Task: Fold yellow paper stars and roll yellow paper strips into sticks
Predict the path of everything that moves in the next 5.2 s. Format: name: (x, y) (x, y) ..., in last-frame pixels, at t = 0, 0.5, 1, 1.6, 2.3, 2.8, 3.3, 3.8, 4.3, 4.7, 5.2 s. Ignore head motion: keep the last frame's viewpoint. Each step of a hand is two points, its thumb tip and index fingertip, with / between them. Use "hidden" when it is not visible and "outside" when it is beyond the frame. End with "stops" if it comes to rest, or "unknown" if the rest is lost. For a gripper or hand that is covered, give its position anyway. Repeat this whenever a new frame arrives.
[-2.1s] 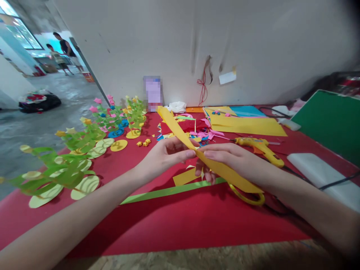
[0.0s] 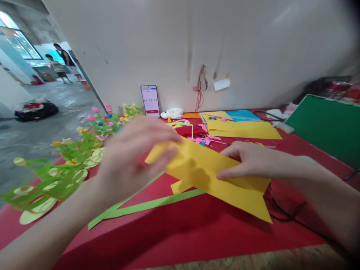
yellow paper sheet: (208, 170) (195, 162) (166, 165) (197, 182) (186, 178) (198, 172) (198, 161) (197, 178) (196, 159) (198, 163) (191, 162)
left hand: (176, 156)/(184, 139) (186, 171)/(199, 155) (206, 187)/(209, 150) (202, 185)/(202, 186) (194, 167)/(178, 189) (191, 176)/(175, 192) (176, 158)/(194, 144) (187, 177)/(189, 181) (169, 154)/(170, 156) (189, 164)/(186, 166) (177, 169)/(176, 172)
right hand: (219, 178)/(225, 180) (230, 177)/(220, 169) (208, 167)/(198, 168) (211, 178)/(207, 183) (235, 134)/(235, 138) (212, 165)/(204, 150) (220, 152)/(216, 156) (204, 172)/(202, 181) (220, 157)/(221, 166) (210, 160)/(204, 162) (215, 154)/(211, 156)

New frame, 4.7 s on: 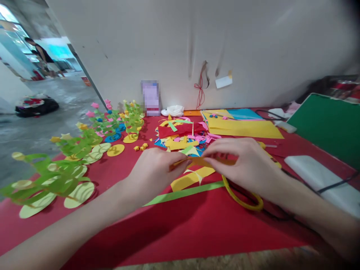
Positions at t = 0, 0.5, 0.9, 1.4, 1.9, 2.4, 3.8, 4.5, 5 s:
yellow paper sheet: (197, 161) (191, 160) (191, 174) (191, 196) (180, 201) (147, 182) (141, 155) (160, 181) (160, 183)
scissors with yellow and red handles: (238, 187) (238, 187) (238, 187) (238, 187) (238, 187) (232, 175) (243, 197) (235, 214) (236, 216)
left hand: (188, 162)/(185, 164) (176, 167)/(174, 170) unknown
right hand: (209, 158)/(204, 160) (215, 152)/(211, 155) (231, 154)/(223, 146) (240, 187)/(231, 188) (205, 203)/(199, 214) (237, 182)/(229, 164) (254, 214)/(225, 208) (244, 231)/(216, 225) (244, 230)/(221, 233)

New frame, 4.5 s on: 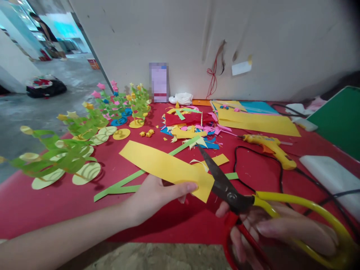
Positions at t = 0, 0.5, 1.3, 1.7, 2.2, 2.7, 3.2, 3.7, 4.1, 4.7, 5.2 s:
yellow paper sheet: (168, 167) (168, 168) (166, 164) (171, 168) (176, 169) (172, 169) (169, 165) (172, 175) (177, 181) (182, 175) (187, 184)
scissors with yellow and red handles: (253, 208) (253, 211) (252, 215) (248, 214) (251, 212) (249, 214) (249, 216) (248, 221) (248, 221) (252, 217) (253, 218)
left hand: (194, 186)/(186, 197) (197, 186)/(197, 176) (197, 188)/(195, 174) (203, 196)/(202, 182) (186, 173)/(188, 184) (191, 180)/(186, 190) (188, 179)/(184, 190) (194, 197)/(198, 196) (198, 207)/(206, 204) (190, 184)/(182, 207) (191, 187)/(184, 211)
right hand: (258, 226)/(226, 217) (257, 225)/(230, 224) (254, 232)/(228, 228) (243, 226)/(226, 231) (246, 223)/(227, 230) (244, 221)/(230, 238) (245, 235)/(256, 266) (244, 242)/outside (241, 237)/outside (246, 233)/outside (251, 248)/outside

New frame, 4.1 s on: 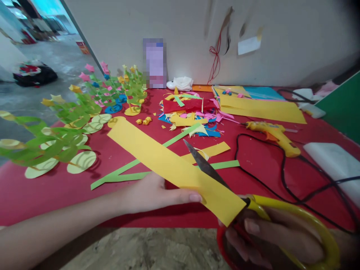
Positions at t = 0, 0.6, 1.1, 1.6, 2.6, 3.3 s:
yellow paper sheet: (175, 168) (181, 163) (186, 171) (190, 174) (195, 174) (197, 177)
scissors with yellow and red handles: (252, 208) (257, 205) (257, 206) (255, 207) (257, 204) (257, 202)
left hand: (197, 194)/(206, 191) (189, 172)/(180, 194) (190, 174)/(182, 198) (200, 185)/(190, 208) (188, 168)/(183, 193) (188, 170)/(183, 193)
right hand: (242, 223)/(245, 258) (248, 220)/(259, 253) (253, 234)/(261, 261) (245, 224)/(244, 246) (248, 234)/(248, 265) (250, 226)/(247, 256)

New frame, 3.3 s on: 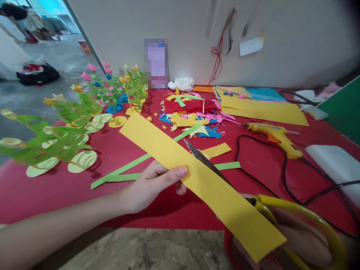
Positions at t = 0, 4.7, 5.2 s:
yellow paper sheet: (198, 178) (223, 208) (210, 207)
left hand: (189, 171)/(183, 194) (195, 173)/(187, 206) (189, 172)/(186, 198)

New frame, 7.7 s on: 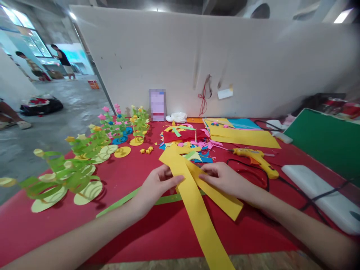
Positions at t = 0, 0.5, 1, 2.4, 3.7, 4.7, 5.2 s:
yellow paper sheet: (197, 210) (194, 196) (194, 207) (192, 175) (200, 167) (200, 185) (203, 201)
yellow paper strip: (209, 187) (218, 199) (215, 198) stops
left hand: (186, 176)/(184, 173) (178, 164)/(174, 158) (194, 193)/(195, 188) (181, 176)/(174, 170) (179, 169)/(177, 164) (187, 180)/(180, 187) (181, 184)/(170, 200)
right hand: (199, 175)/(199, 182) (202, 173)/(199, 176) (197, 190)/(192, 194) (212, 170)/(218, 181) (220, 158)/(234, 172) (206, 188)/(217, 194) (200, 198)/(203, 220)

